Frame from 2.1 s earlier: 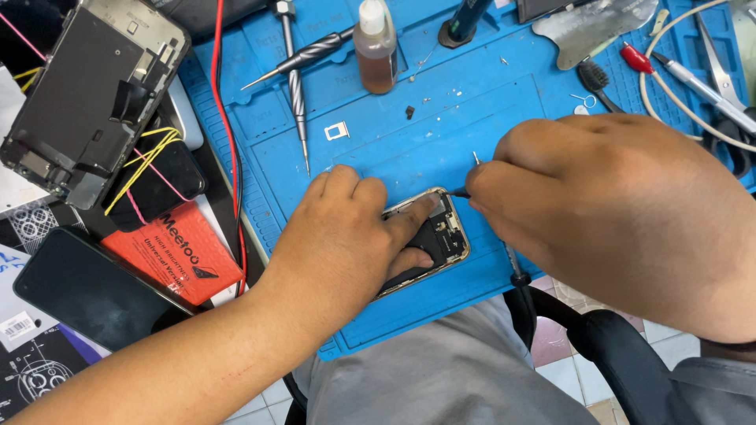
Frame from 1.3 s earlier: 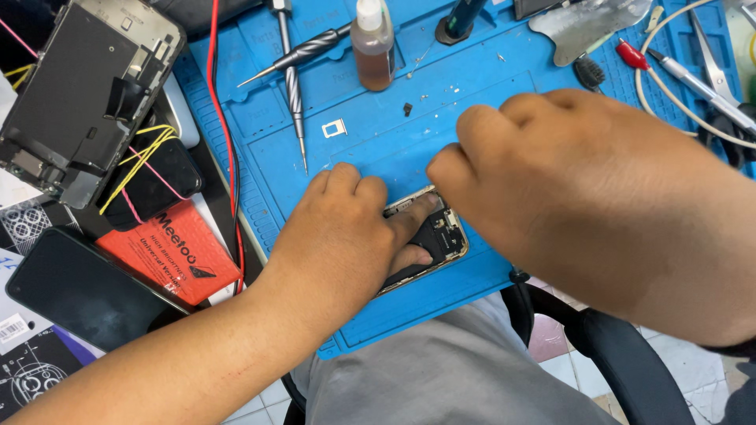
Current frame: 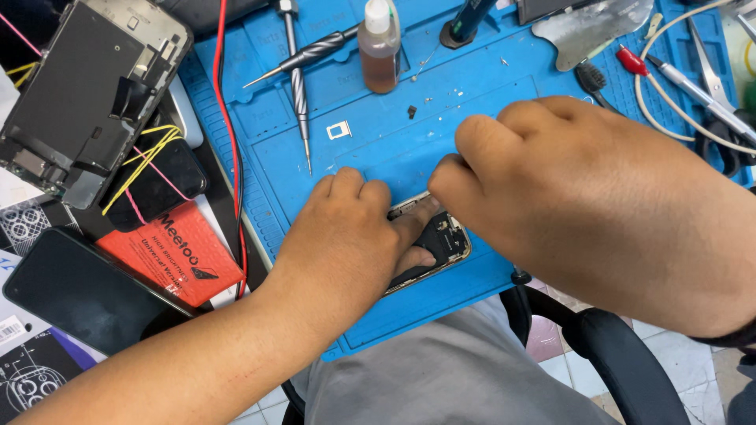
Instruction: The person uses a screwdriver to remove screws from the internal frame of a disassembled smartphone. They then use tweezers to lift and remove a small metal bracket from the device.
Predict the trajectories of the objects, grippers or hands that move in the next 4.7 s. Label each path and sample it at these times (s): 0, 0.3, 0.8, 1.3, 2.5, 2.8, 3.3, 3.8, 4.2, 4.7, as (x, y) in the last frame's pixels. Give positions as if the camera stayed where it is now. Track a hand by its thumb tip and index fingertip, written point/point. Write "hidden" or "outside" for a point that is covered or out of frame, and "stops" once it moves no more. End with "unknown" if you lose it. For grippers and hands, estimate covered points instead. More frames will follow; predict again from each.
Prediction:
blue-capped screwdriver: hidden hidden hidden (462, 195) (592, 204) (593, 202) (570, 205) (507, 197) (493, 191) (469, 195)
left hand: (425, 266)/(431, 203) (426, 265)/(432, 202) (428, 266)/(432, 203) (426, 266)/(429, 194) (445, 270)/(432, 187) (454, 277)/(447, 188) (337, 253)/(324, 193) (434, 207)/(410, 202) (433, 198)/(411, 200) (430, 201)/(409, 202)
right hand: (507, 209)/(500, 186) (505, 210)/(507, 190) (494, 223)/(512, 208) (525, 226)/(522, 204) (590, 216)/(614, 189) (603, 205)/(618, 191) (572, 220)/(595, 191) (522, 207)/(540, 188) (505, 210)/(526, 188) (488, 220)/(502, 191)

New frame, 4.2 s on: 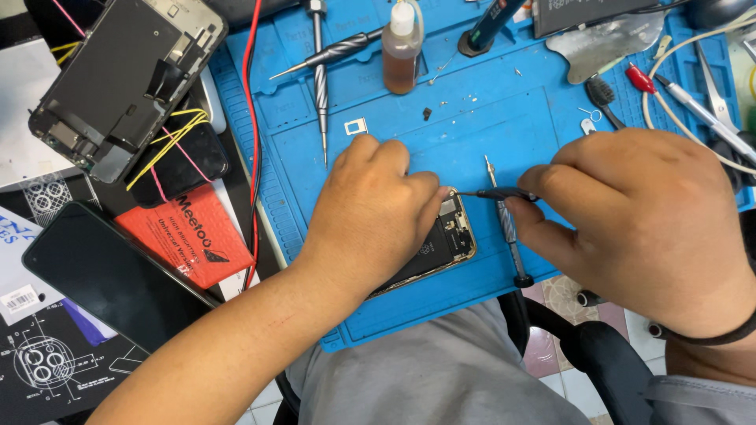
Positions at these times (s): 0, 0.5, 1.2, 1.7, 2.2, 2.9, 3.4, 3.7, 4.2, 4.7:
blue-capped screwdriver: (506, 194) (482, 196) hidden hidden (592, 199) (573, 195) (555, 198) stops
left hand: (445, 199)/(424, 199) (442, 202)/(422, 202) (445, 200)/(424, 198) (440, 200)/(424, 199) (418, 207)/(413, 144) (228, 300)/(222, 229) (278, 348)/(268, 278) (410, 349)/(401, 308) (463, 401)/(409, 294) (434, 298)/(406, 230)
right hand: (516, 213)/(538, 193) (500, 221)/(516, 194) (527, 214)/(523, 202) (524, 206)/(520, 192) (601, 223)/(622, 189) (592, 218)/(607, 198) (550, 227)/(572, 222) (422, 352)/(432, 324) (471, 298)/(471, 276) (465, 242)/(475, 219)

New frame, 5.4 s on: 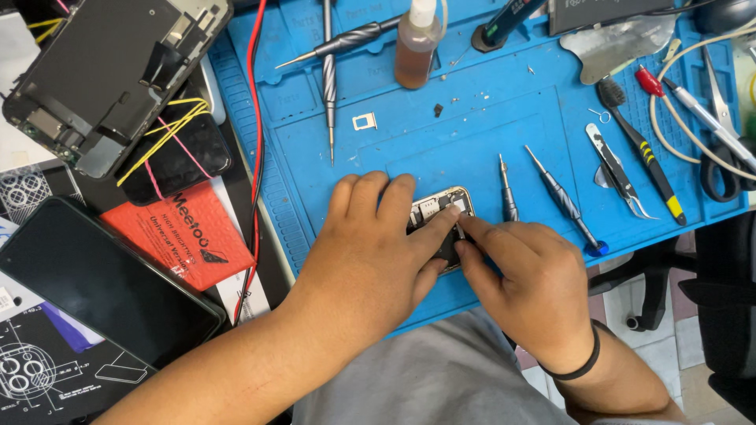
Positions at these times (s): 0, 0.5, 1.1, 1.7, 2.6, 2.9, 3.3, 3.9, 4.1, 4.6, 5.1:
thin metal bracket: hidden hidden hidden hidden hidden hidden hidden hidden (506, 262) (509, 354) (499, 267)
left hand: (443, 265)/(454, 208) (441, 271)/(448, 210) (448, 272)/(456, 209) (450, 272)/(457, 212) (436, 286)/(441, 209) (402, 347)/(397, 263) (377, 358)/(366, 275) (376, 364)/(363, 286) (426, 372)/(411, 301) (490, 386)/(490, 368) (440, 348)/(423, 325)
right hand: (462, 244)/(462, 217) (464, 255)/(460, 224) (470, 261)/(467, 239) (468, 259)/(470, 244) (485, 253)/(464, 193) (476, 264)/(449, 214) (466, 256)/(445, 210) (481, 262)/(483, 217) (498, 294)/(522, 241) (513, 397)/(490, 358) (527, 291)/(526, 272)

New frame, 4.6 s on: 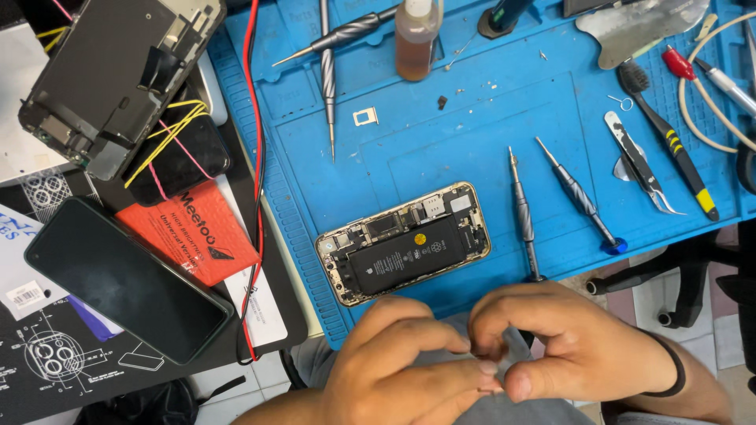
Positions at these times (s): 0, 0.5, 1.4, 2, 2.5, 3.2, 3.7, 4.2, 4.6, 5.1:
black-capped screwdriver: (523, 215) (523, 215) (523, 215) (523, 215) (511, 211) (568, 183) (607, 184) (569, 152) (559, 149) (558, 190)
thin metal bracket: (508, 351) (505, 259) (550, 180) stops
left hand: (487, 383)/(484, 366) (436, 343)/(416, 321) (348, 300)/(324, 286) (346, 293)/(324, 282) (347, 300)/(322, 284) (342, 301)/(321, 279) (341, 297)/(318, 279) (341, 298)/(321, 281) (342, 297)/(322, 281) (350, 307)/(299, 282)
right hand: (510, 394)/(489, 354) (534, 285)/(533, 265) (540, 224)/(547, 204) (497, 251)/(530, 231) (508, 245)/(528, 227) (595, 204)/(598, 173) (633, 199)/(648, 170) (591, 168)/(605, 152) (580, 161)/(591, 142) (587, 198)/(588, 179)

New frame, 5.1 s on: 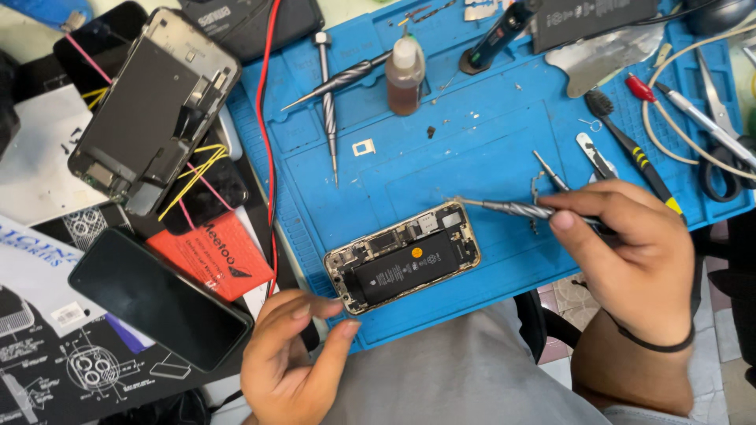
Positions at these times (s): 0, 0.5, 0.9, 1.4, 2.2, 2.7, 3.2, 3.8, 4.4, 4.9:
black-capped screwdriver: (532, 211) (444, 316) (323, 326) (295, 323) (290, 322) (287, 322) (286, 323) (334, 329) (426, 295) (420, 309)
left hand: (354, 324)/(309, 303) (416, 347)/(401, 291) (318, 334)/(336, 312) (285, 331)/(302, 305) (284, 332)/(299, 305) (283, 331)/(298, 305) (284, 331)/(297, 306) (342, 343)/(348, 332) (385, 304)/(339, 244) (384, 309)/(276, 238)
right hand: (556, 218)/(555, 201) (488, 320)/(463, 305) (479, 240)/(476, 218) (433, 133)/(432, 126) (430, 221)/(408, 203) (419, 219)/(412, 210) (438, 239)/(417, 229) (447, 271)/(437, 249) (438, 333)/(430, 309) (435, 338)/(431, 311)

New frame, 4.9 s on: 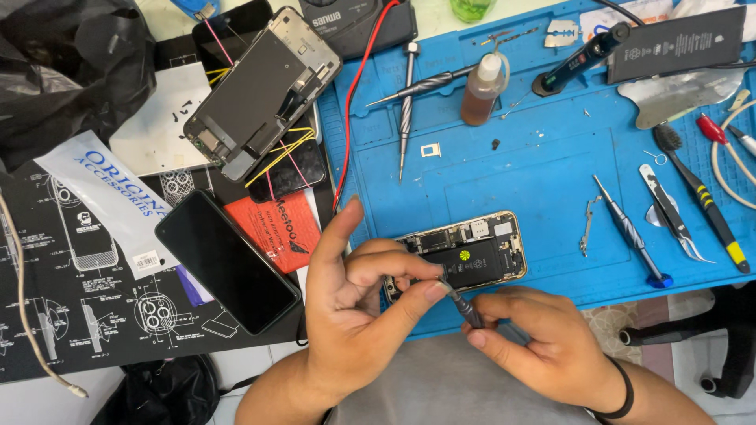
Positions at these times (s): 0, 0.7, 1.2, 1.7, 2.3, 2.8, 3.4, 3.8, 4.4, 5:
black-capped screwdriver: (465, 308) (489, 305) (505, 330) (499, 322) (500, 330) (501, 328) (487, 320) (483, 319) (596, 271) (566, 253)
left hand: (436, 294)/(354, 204) (421, 312)/(342, 228) (412, 334)/(297, 239) (410, 323)/(311, 248) (415, 337)/(296, 248) (415, 336)/(302, 250) (414, 328)/(296, 254) (416, 335)/(306, 249) (426, 228)/(433, 185) (470, 206)/(498, 140)
right hand: (476, 340)/(476, 313) (503, 322)/(501, 288) (530, 347)/(533, 304) (527, 340)/(526, 302) (527, 352)/(525, 309) (524, 348)/(521, 305) (512, 331)/(495, 314) (507, 328)/(491, 314) (618, 292)/(610, 261) (595, 276)/(588, 248)

